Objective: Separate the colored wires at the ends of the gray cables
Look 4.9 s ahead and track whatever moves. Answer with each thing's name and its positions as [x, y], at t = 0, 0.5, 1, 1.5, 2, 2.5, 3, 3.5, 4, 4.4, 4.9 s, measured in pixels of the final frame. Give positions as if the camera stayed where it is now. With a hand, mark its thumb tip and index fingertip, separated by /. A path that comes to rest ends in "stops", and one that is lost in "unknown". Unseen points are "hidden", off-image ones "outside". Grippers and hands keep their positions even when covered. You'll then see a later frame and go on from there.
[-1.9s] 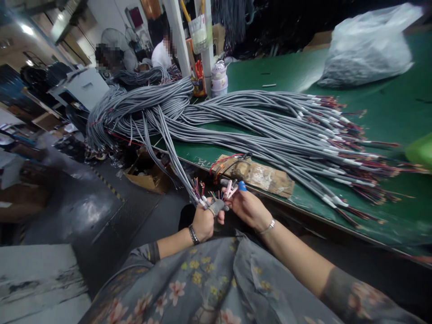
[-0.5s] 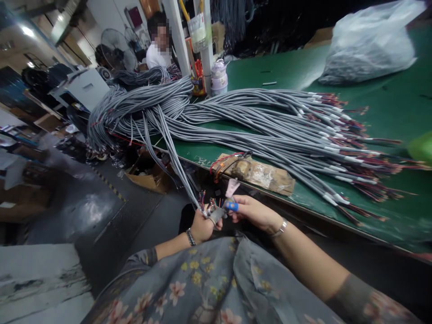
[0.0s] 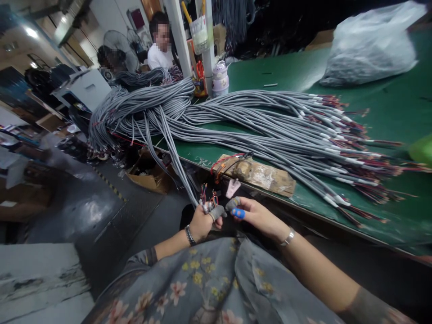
left hand: [225, 206]/[221, 218] [225, 206]/[224, 216] [228, 201]/[224, 213] [225, 200]/[223, 212] [228, 205]/[226, 217] [229, 199]/[225, 209] [231, 200]/[227, 210] [222, 200]/[223, 210] [226, 197]/[224, 208] [227, 198]/[224, 209] [224, 203]/[227, 207]
right hand: [230, 209]/[230, 210] [236, 186]/[233, 194] [229, 199]/[230, 204] [226, 203]/[228, 205] [226, 199]/[228, 202] [235, 181]/[230, 192] [236, 179]/[229, 186] [235, 182]/[230, 187] [235, 181]/[229, 188] [236, 180]/[229, 186] [239, 195]/[234, 199]

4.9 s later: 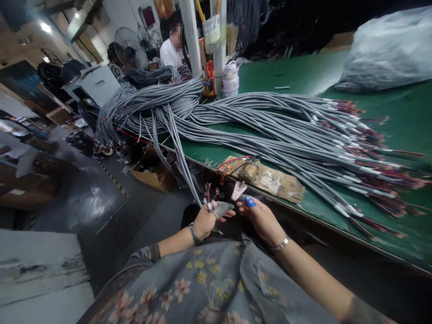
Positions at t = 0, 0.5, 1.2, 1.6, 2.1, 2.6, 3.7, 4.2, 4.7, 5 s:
left hand: [229, 205]/[231, 209] [242, 228]/[239, 222] [231, 212]/[237, 213] [240, 228]/[230, 226] [226, 205]/[226, 217] [235, 212]/[228, 222] [236, 212]/[228, 224] [232, 212]/[226, 223] stops
right hand: [245, 198]/[239, 201] [236, 215]/[233, 216] [230, 219]/[228, 221] [229, 212]/[232, 215] [229, 211]/[233, 216] [230, 208]/[235, 213] [237, 199]/[241, 206] [228, 209]/[228, 211] [230, 210]/[233, 214] [228, 209]/[229, 211]

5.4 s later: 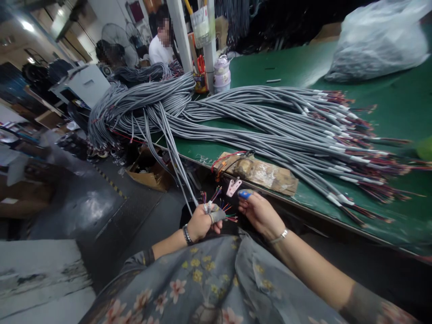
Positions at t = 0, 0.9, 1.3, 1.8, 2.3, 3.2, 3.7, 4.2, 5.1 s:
left hand: [229, 211]/[220, 221] [233, 206]/[226, 212] [232, 211]/[223, 217] [231, 205]/[225, 211] [232, 204]/[227, 211] [230, 201]/[224, 208] [230, 202]/[225, 209] stops
right hand: [236, 192]/[243, 197] [239, 178]/[231, 187] [239, 178]/[229, 188] [236, 181]/[231, 191] [238, 179]/[229, 185] [237, 181]/[230, 188] [238, 179]/[232, 187] [236, 183]/[229, 187] [239, 178]/[230, 186]

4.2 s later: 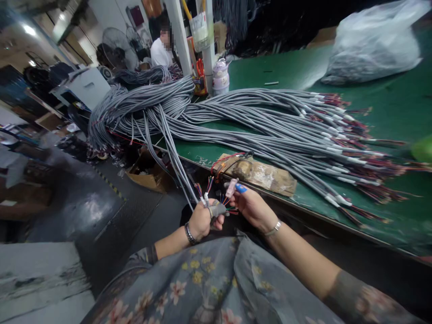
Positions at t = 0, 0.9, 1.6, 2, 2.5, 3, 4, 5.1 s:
right hand: [235, 184]/[229, 189] [238, 180]/[229, 188] [237, 182]/[232, 189] [236, 180]/[228, 188] [240, 179]/[229, 186] [236, 182]/[230, 188] [237, 179]/[230, 186] [230, 208]/[229, 206]

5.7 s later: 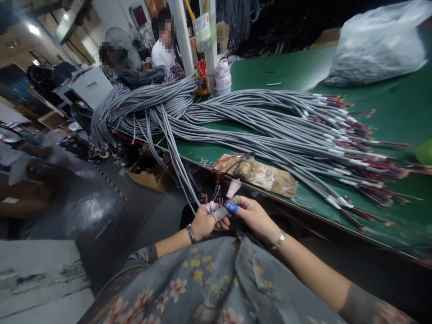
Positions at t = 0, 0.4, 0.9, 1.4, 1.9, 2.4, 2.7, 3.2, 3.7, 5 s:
left hand: [231, 208]/[226, 220] [225, 202]/[224, 215] [232, 209]/[226, 222] [227, 204]/[224, 215] [229, 199]/[226, 209] [231, 199]/[228, 211] [230, 200]/[228, 211] [228, 197]/[227, 209] [230, 196]/[226, 208] [232, 206]/[227, 219]
right hand: [226, 205]/[229, 208] [227, 206]/[231, 208] [225, 204]/[228, 207] [238, 186]/[235, 196] [239, 181]/[231, 193] [236, 181]/[229, 186] [240, 179]/[230, 187] [240, 183]/[231, 192] [237, 181]/[229, 186] [230, 207]/[231, 209]

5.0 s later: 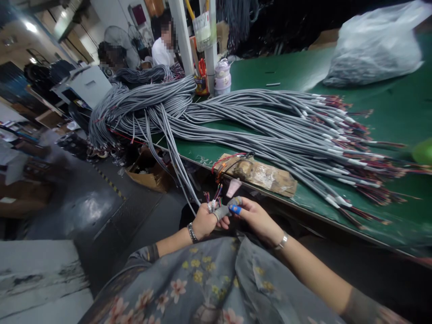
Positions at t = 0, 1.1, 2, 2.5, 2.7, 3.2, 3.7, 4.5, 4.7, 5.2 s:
left hand: [232, 206]/[227, 219] [230, 201]/[228, 212] [232, 202]/[229, 214] [231, 200]/[229, 211] [230, 199]/[228, 210] [233, 200]/[229, 210] [231, 205]/[227, 216] [232, 208]/[226, 219] [232, 212]/[227, 222] [229, 212]/[228, 223]
right hand: [230, 207]/[231, 209] [234, 182]/[229, 192] [243, 177]/[228, 189] [238, 182]/[231, 192] [236, 183]/[231, 192] [236, 182]/[229, 187] [232, 198]/[230, 204] [229, 209]/[230, 211] [228, 209]/[229, 211] [226, 206]/[227, 209]

